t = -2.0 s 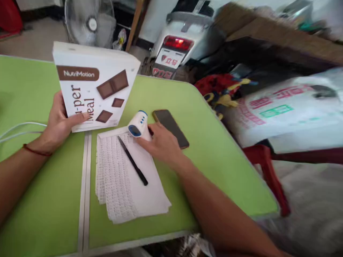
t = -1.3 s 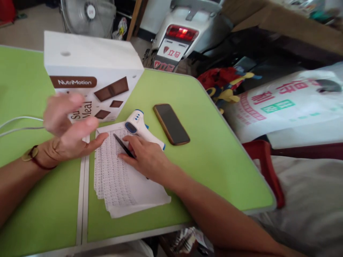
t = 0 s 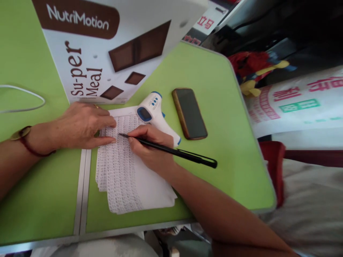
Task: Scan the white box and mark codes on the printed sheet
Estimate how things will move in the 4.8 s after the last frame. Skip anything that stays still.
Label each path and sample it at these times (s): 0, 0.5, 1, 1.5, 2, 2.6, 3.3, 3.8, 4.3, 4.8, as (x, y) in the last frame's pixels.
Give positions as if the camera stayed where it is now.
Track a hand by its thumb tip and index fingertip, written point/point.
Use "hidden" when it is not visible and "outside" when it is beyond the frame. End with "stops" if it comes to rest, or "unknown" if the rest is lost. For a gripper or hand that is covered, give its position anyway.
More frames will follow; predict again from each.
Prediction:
right hand: (129, 137)/(128, 139) (127, 138)/(125, 140) (129, 139)/(127, 141) (130, 139)/(129, 143) (128, 140)/(127, 143) (130, 140)/(128, 144) (131, 140)/(130, 143) (128, 142)/(127, 145) (129, 144)/(128, 146) (130, 144)/(130, 146)

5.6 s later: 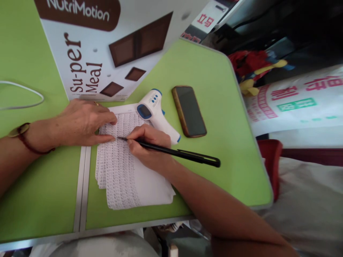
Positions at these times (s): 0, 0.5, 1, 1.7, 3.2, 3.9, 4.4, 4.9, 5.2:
white NutriMotion box: (108, 40) (108, 40) (108, 40) (108, 40) (108, 40) (108, 40) (108, 40) (99, 28) (109, 39)
white and blue handheld scanner: (156, 111) (156, 111) (156, 111) (156, 111) (156, 111) (156, 111) (156, 111) (149, 108) (176, 95)
black pen: (169, 151) (170, 151) (171, 153) (169, 154) (176, 154) (176, 154) (134, 150) stops
right hand: (129, 142)/(129, 143) (130, 141)/(130, 145) (132, 140)/(131, 145) (130, 143)/(129, 148) (133, 142)/(137, 147) (135, 134)/(134, 134) (143, 127)/(130, 123) (143, 119)/(151, 110) (153, 116)/(163, 103)

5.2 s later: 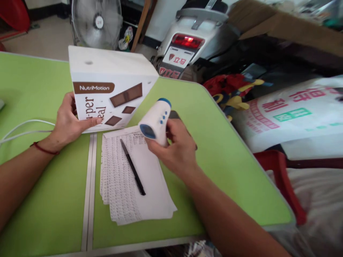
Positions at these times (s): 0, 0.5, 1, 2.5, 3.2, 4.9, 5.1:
white NutriMotion box: (109, 90) (125, 107) (126, 107) (128, 107) (129, 106) (108, 103) (108, 103)
white and blue handheld scanner: (158, 123) (172, 130) (161, 130) (158, 132) (159, 131) (145, 132) (145, 132)
black pen: (133, 168) (133, 168) (133, 168) (133, 168) (133, 168) (138, 167) (147, 161)
left hand: (105, 119)/(87, 97) (120, 128)/(102, 114) (120, 131)/(105, 114) stops
right hand: (145, 138)/(151, 127) (158, 154)/(149, 154) (149, 154)/(142, 147) (149, 156)/(137, 149) (151, 153)/(137, 152) (131, 156)/(128, 153) (140, 143)/(133, 139)

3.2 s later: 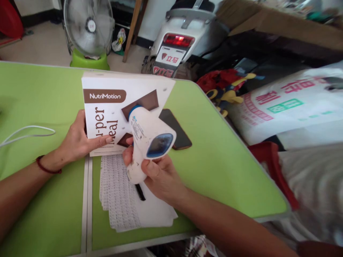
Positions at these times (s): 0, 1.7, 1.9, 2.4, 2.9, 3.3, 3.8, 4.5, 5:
white NutriMotion box: (122, 112) (102, 110) stops
white and blue handheld scanner: (148, 139) (140, 136) stops
black pen: (138, 188) (136, 171) (143, 165) (156, 163) (167, 164) (161, 164) stops
right hand: (142, 161)/(131, 158) (127, 161)/(125, 157) (135, 148)/(129, 144) (134, 151)/(127, 151) (129, 155)/(130, 155) (127, 157)/(130, 160) (128, 157)/(128, 160) stops

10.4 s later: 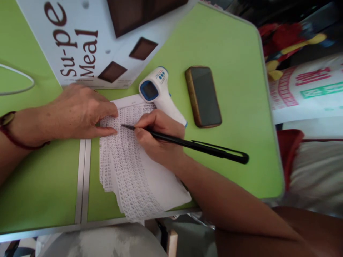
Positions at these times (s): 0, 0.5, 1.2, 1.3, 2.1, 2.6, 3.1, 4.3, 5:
black pen: (185, 143) (187, 143) (190, 142) (192, 141) (184, 145) (187, 143) stops

